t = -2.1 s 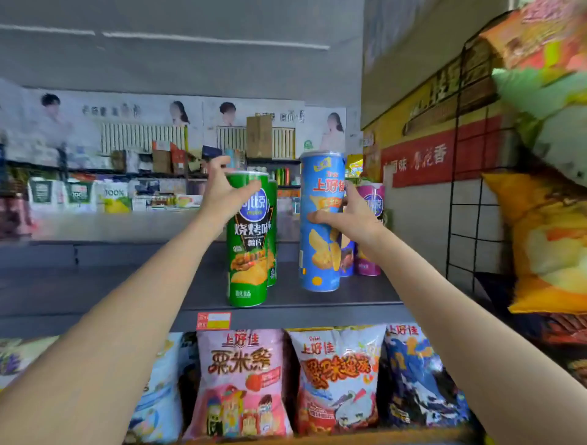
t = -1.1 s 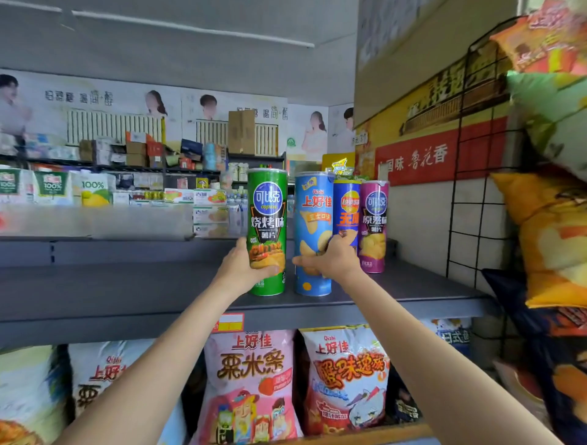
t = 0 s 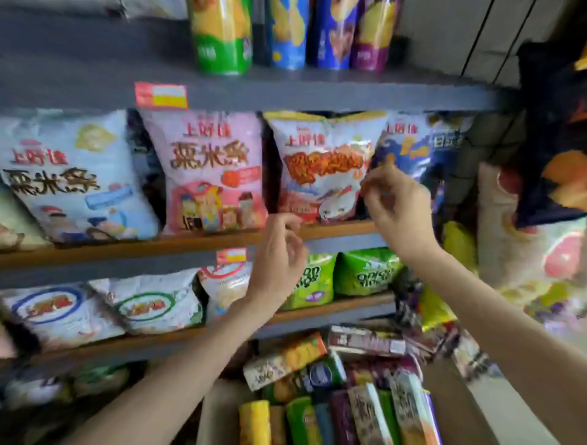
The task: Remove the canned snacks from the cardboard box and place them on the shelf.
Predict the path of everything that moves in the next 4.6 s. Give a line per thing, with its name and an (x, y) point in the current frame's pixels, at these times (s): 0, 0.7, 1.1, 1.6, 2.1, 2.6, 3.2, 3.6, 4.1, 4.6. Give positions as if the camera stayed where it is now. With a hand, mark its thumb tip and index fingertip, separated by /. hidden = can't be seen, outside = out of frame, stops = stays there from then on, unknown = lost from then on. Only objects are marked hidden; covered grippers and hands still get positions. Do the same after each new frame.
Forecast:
green Lay's chip can: (304, 422) outside outside (281, 430) (200, 283) outside outside outside outside outside
left hand: (300, 237)/(300, 221) outside/(247, 443) outside (276, 427)/(270, 416) (265, 253)/(286, 226) (323, 8)/outside outside outside (162, 24)/(152, 5) outside
right hand: (371, 188)/(360, 186) outside/(319, 430) outside outside/(296, 406) (257, 294)/(263, 234) (327, 12)/outside outside (118, 3)/outside (156, 22)/(146, 5) outside

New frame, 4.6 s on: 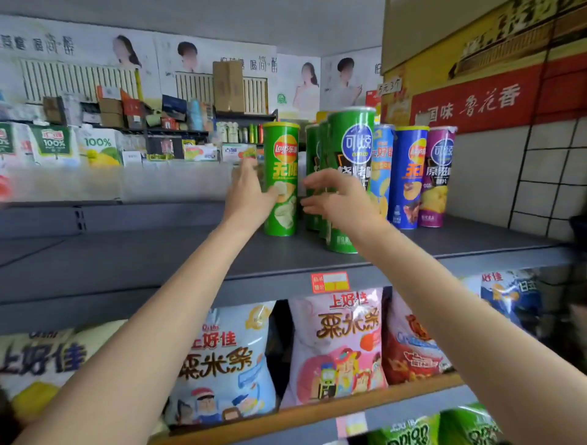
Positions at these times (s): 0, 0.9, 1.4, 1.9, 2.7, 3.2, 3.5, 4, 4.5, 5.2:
green Lay's chip can: (281, 179) hidden hidden (279, 201) stops
white and brown Orion chip box: hidden outside outside outside (244, 146) (185, 244) outside outside outside outside
left hand: (276, 187)/(259, 167) outside outside outside/(492, 396) (244, 179)/(241, 153) (203, 245)/(221, 233) outside outside outside outside
right hand: (319, 202)/(299, 185) outside outside (541, 371)/(503, 366) (253, 196)/(263, 164) (238, 276)/(228, 245) (459, 425)/(458, 431) outside outside outside

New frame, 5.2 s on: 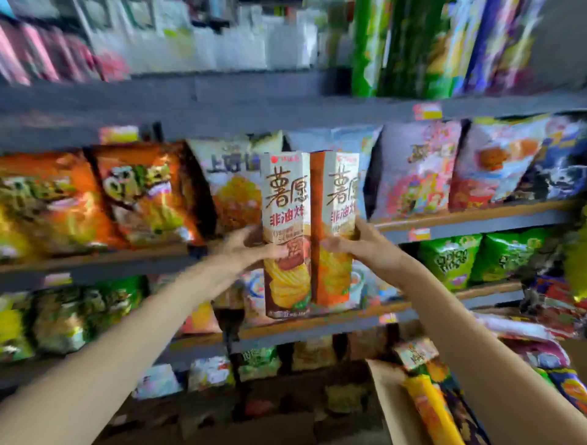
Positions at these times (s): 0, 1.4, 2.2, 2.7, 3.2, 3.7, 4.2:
white and brown Orion chip box: (287, 235) outside outside outside hidden hidden hidden
white and orange Orion chip box: (335, 229) outside outside outside hidden hidden hidden
left hand: (292, 256)/(288, 230) outside outside outside (448, 342)/(439, 311) (503, 352)/(493, 342) (487, 360)/(477, 349)
right hand: (325, 248)/(328, 235) outside outside (26, 55)/(33, 50) (576, 329)/(576, 335) outside (521, 368)/(507, 353)

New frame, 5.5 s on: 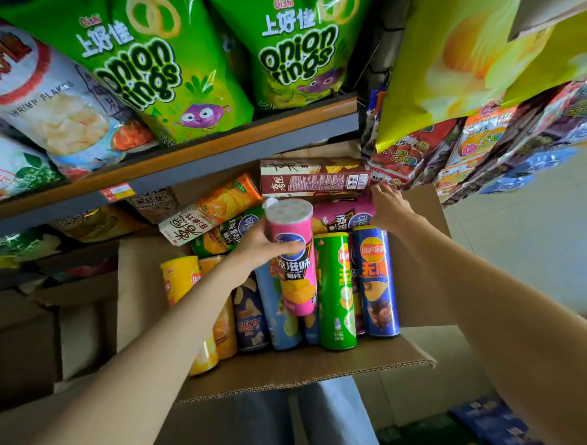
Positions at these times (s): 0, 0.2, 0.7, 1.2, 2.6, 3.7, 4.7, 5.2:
pink Copico chip can: (293, 257) (292, 256) (251, 254) hidden hidden hidden hidden hidden
pink Copico chip can: (341, 212) (339, 215) (312, 225) hidden hidden hidden hidden hidden
left hand: (301, 249)/(289, 220) (300, 248)/(286, 219) (261, 255)/(249, 206) unknown
right hand: (375, 218)/(374, 187) (372, 221)/(372, 189) (314, 241)/(315, 164) unknown

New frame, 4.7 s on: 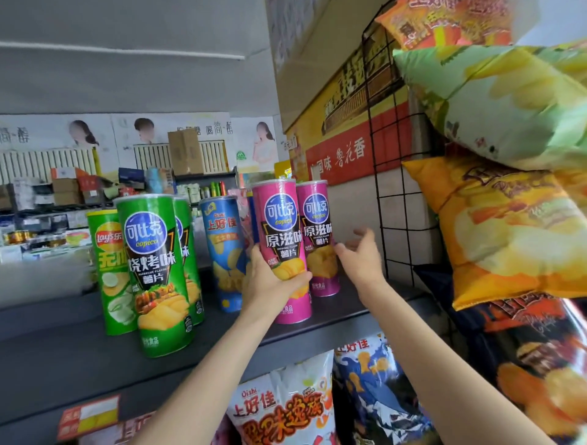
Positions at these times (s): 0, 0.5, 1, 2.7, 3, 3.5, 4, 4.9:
pink Copico chip can: (283, 251) (327, 239) hidden (328, 238) (328, 238) (328, 238) (328, 238) hidden
green Lay's chip can: outside outside outside (301, 421) (182, 300) (36, 282) (94, 274) hidden
left hand: (312, 276)/(270, 246) (354, 265)/(305, 234) outside outside/(290, 428) (223, 298)/(200, 281) (71, 309)/(60, 275) (105, 297)/(66, 274) outside
right hand: (334, 245)/(352, 229) (352, 261)/(363, 249) outside (303, 387)/(275, 343) (176, 365)/(205, 287) (71, 326)/(94, 279) (180, 277)/(175, 262) outside

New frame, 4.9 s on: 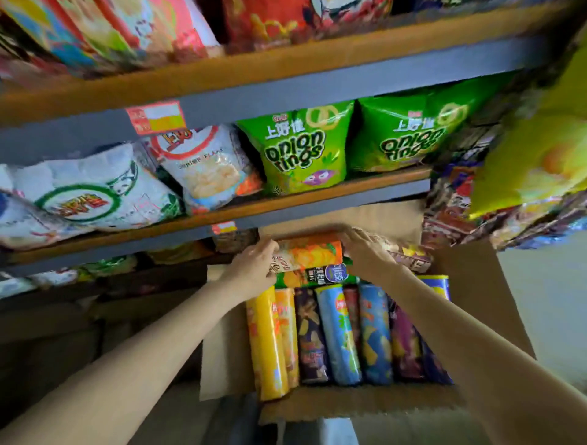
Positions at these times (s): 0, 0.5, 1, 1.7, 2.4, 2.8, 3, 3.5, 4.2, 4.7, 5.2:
white and orange Orion chip box: (301, 255) (285, 266) (322, 283) (269, 306) outside hidden hidden hidden hidden hidden hidden
white and brown Orion chip box: (404, 253) (404, 253) (404, 253) (305, 255) hidden hidden hidden hidden hidden hidden hidden
left hand: (271, 272)/(276, 249) (264, 279)/(264, 249) (295, 280)/(295, 259) (265, 290)/(266, 260) unknown
right hand: (346, 263)/(339, 230) (311, 282)/(315, 252) (365, 232)/(366, 218) (293, 250)/(294, 221) unknown

